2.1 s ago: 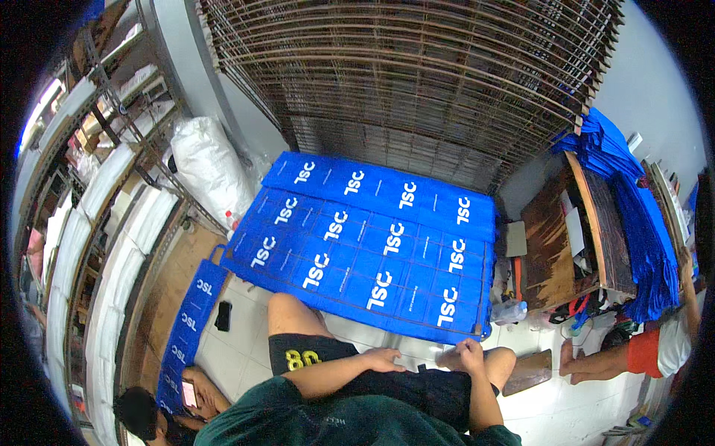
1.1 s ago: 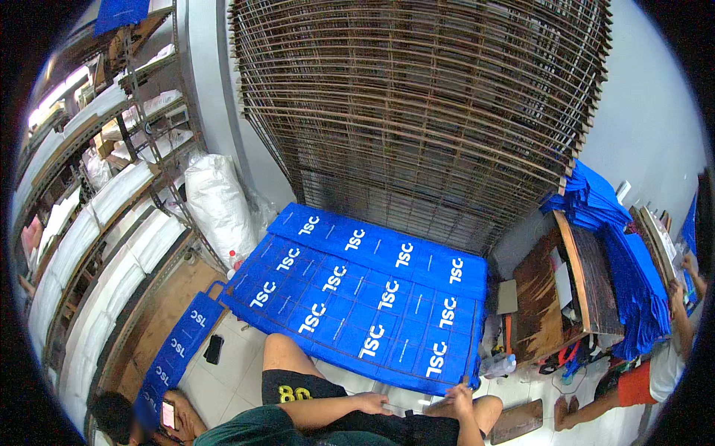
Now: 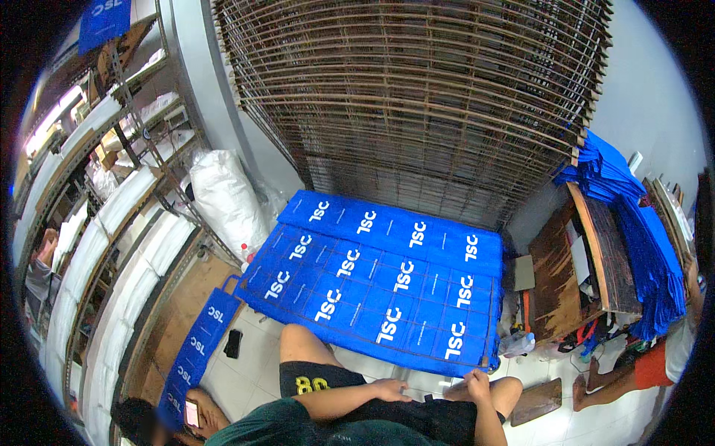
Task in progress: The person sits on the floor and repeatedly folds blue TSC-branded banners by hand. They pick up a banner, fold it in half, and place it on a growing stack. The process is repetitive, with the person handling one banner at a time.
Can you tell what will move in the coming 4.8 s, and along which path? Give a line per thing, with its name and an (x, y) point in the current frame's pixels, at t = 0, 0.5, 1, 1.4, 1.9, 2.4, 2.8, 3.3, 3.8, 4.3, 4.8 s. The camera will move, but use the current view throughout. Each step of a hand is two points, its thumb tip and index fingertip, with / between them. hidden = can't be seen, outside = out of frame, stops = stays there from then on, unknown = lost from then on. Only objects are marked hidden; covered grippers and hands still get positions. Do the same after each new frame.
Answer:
left hand: (411, 401)/(404, 390) (412, 401)/(405, 389) (412, 401)/(406, 388) (412, 401)/(405, 389) (411, 402)/(399, 397) (394, 400)/(399, 394) (390, 402)/(399, 395) (394, 401)/(404, 396) stops

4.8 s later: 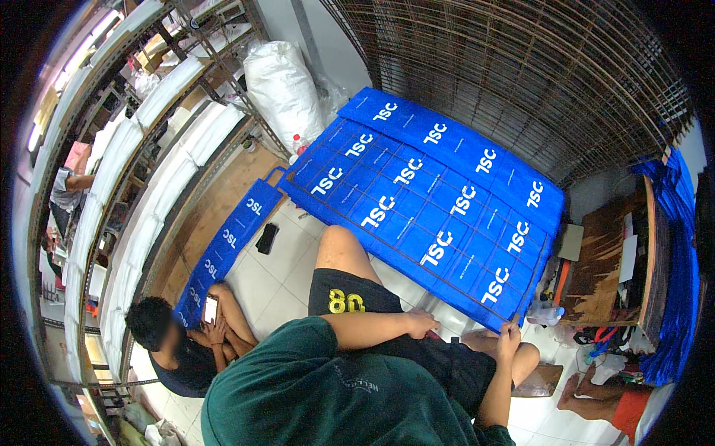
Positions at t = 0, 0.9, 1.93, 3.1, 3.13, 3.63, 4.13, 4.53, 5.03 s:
blue tote bag with white logo: hidden hidden hidden hidden hidden (563, 303) (514, 216) (403, 143) (354, 137)
left hand: (423, 335)/(434, 329) (422, 335)/(437, 330) (413, 330)/(426, 325) (535, 312)/(543, 294) (549, 307)/(555, 291) (531, 216)/(521, 223) (530, 146)/(523, 116) (354, 106)/(337, 79) (321, 122)/(311, 112)
right hand: (506, 326)/(503, 331) (506, 327)/(504, 331) (661, 359)/(659, 349) unknown

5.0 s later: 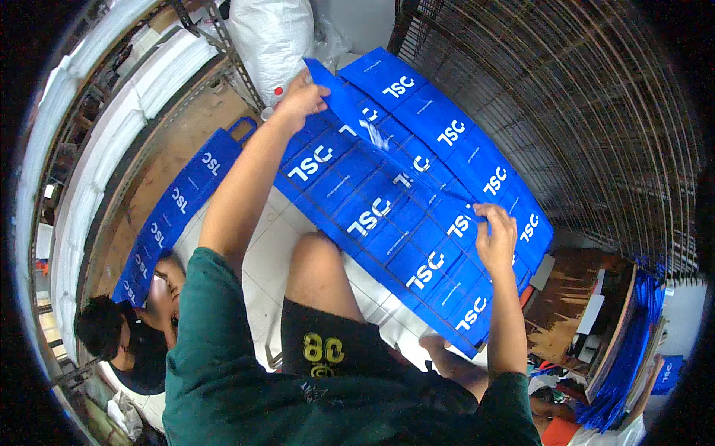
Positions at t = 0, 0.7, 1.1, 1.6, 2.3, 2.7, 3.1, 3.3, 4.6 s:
blue tote bag with white logo: (377, 136) (352, 121) (354, 119) (355, 114) stops
blue tote bag with white logo: hidden hidden hidden hidden (636, 376) (636, 376) (635, 378) (635, 376) (562, 372)
left hand: (328, 93)/(314, 72) (306, 123)/(289, 111) (308, 121)/(289, 109) (306, 132)/(287, 115) (360, 242)/(357, 219) (358, 307)/(369, 285) (352, 298)/(361, 283) (361, 307)/(373, 294) (551, 292)/(534, 293)
right hand: (484, 225)/(481, 215) (425, 178)/(422, 171) (424, 184)/(420, 176) (428, 215)/(432, 197) (602, 378)/(605, 381) (623, 411)/(623, 413) (614, 403)/(618, 401) (614, 403)/(623, 398) (574, 426)/(585, 419)

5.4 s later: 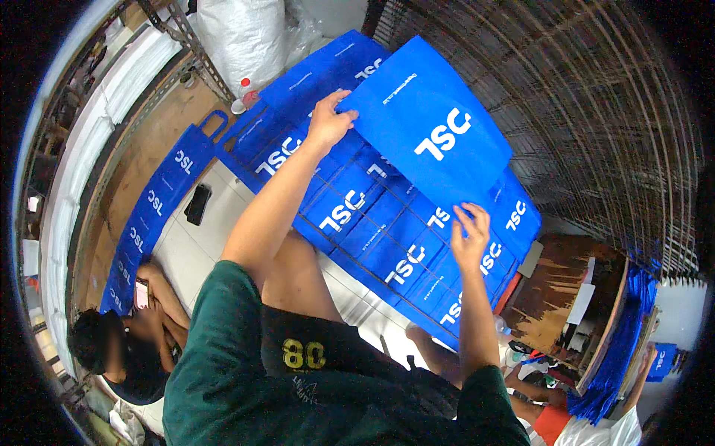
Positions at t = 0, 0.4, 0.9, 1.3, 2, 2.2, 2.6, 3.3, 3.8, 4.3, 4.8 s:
blue tote bag with white logo: (436, 129) (389, 154) stops
blue tote bag with white logo: hidden hidden hidden hidden hidden hidden (622, 367) (574, 367) (464, 293) (441, 204) (439, 205)
left hand: (357, 112)/(355, 94) (327, 145)/(322, 133) (326, 144)/(322, 132) (324, 143)/(320, 132) (353, 184)/(351, 162) (374, 307)/(386, 287) (380, 349)/(388, 329) (460, 347)/(465, 366) (410, 271)/(418, 242) (390, 190)/(391, 181) (383, 192)/(384, 182)
right hand: (461, 224)/(459, 210) (412, 218)/(410, 209) (411, 219)/(408, 209) (408, 222)/(406, 211) (565, 327)/(574, 323) (613, 387)/(615, 392) (614, 394)/(611, 385) (569, 424)/(577, 409) (517, 324)/(518, 306) (463, 253)/(476, 252) (457, 258)/(472, 257)

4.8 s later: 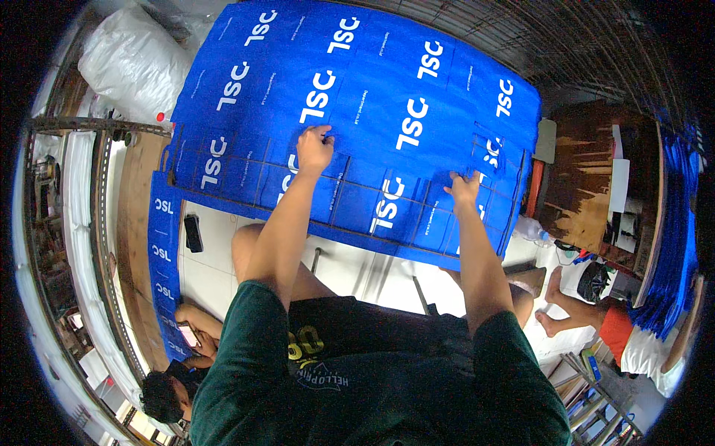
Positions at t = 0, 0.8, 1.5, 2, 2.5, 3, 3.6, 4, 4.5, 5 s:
left hand: (332, 138)/(328, 127) (333, 138)/(326, 124) (350, 154)/(343, 132) (343, 295)/(347, 266) (408, 332)/(409, 300) (408, 317)/(405, 291) stops
right hand: (451, 173)/(472, 166) (461, 176)/(481, 176) (434, 233)/(444, 214) (344, 347)/(340, 334) (431, 301)/(434, 292) (422, 282)/(426, 269) (420, 277)/(425, 266) (426, 284)/(430, 271) stops

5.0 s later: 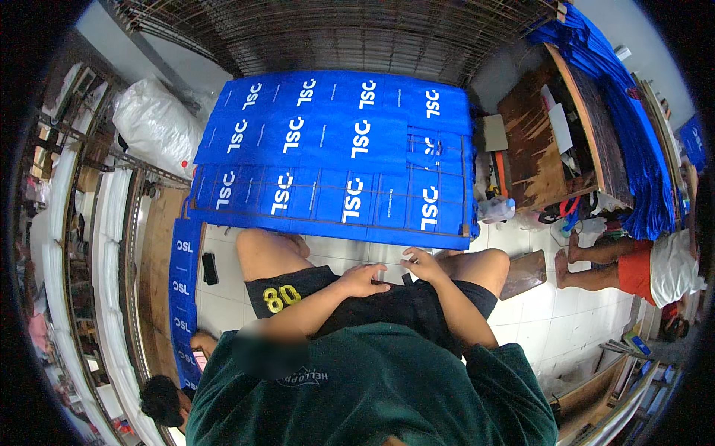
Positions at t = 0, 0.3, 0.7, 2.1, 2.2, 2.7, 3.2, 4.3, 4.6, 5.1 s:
blue tote bag with white logo: hidden hidden hidden (657, 142) (657, 143) (660, 145) (581, 184) (431, 137) (426, 150) (425, 150)
left hand: (388, 290)/(384, 269) (387, 290)/(383, 269) (386, 290)/(382, 270) (364, 285)/(355, 267) (361, 284)/(353, 267) (382, 271)/(379, 252) (424, 138)/(477, 169) (381, 158)/(378, 141) (376, 168)/(375, 160) (376, 167)/(375, 160)
right hand: (402, 263)/(405, 255) (400, 263)/(404, 255) (412, 255)/(424, 253) (659, 176)/(667, 174) (658, 177)/(664, 174) (687, 185)/(691, 175) (634, 235)/(643, 223) (476, 181)/(475, 173) (467, 188)/(465, 181) (469, 190)/(467, 180)

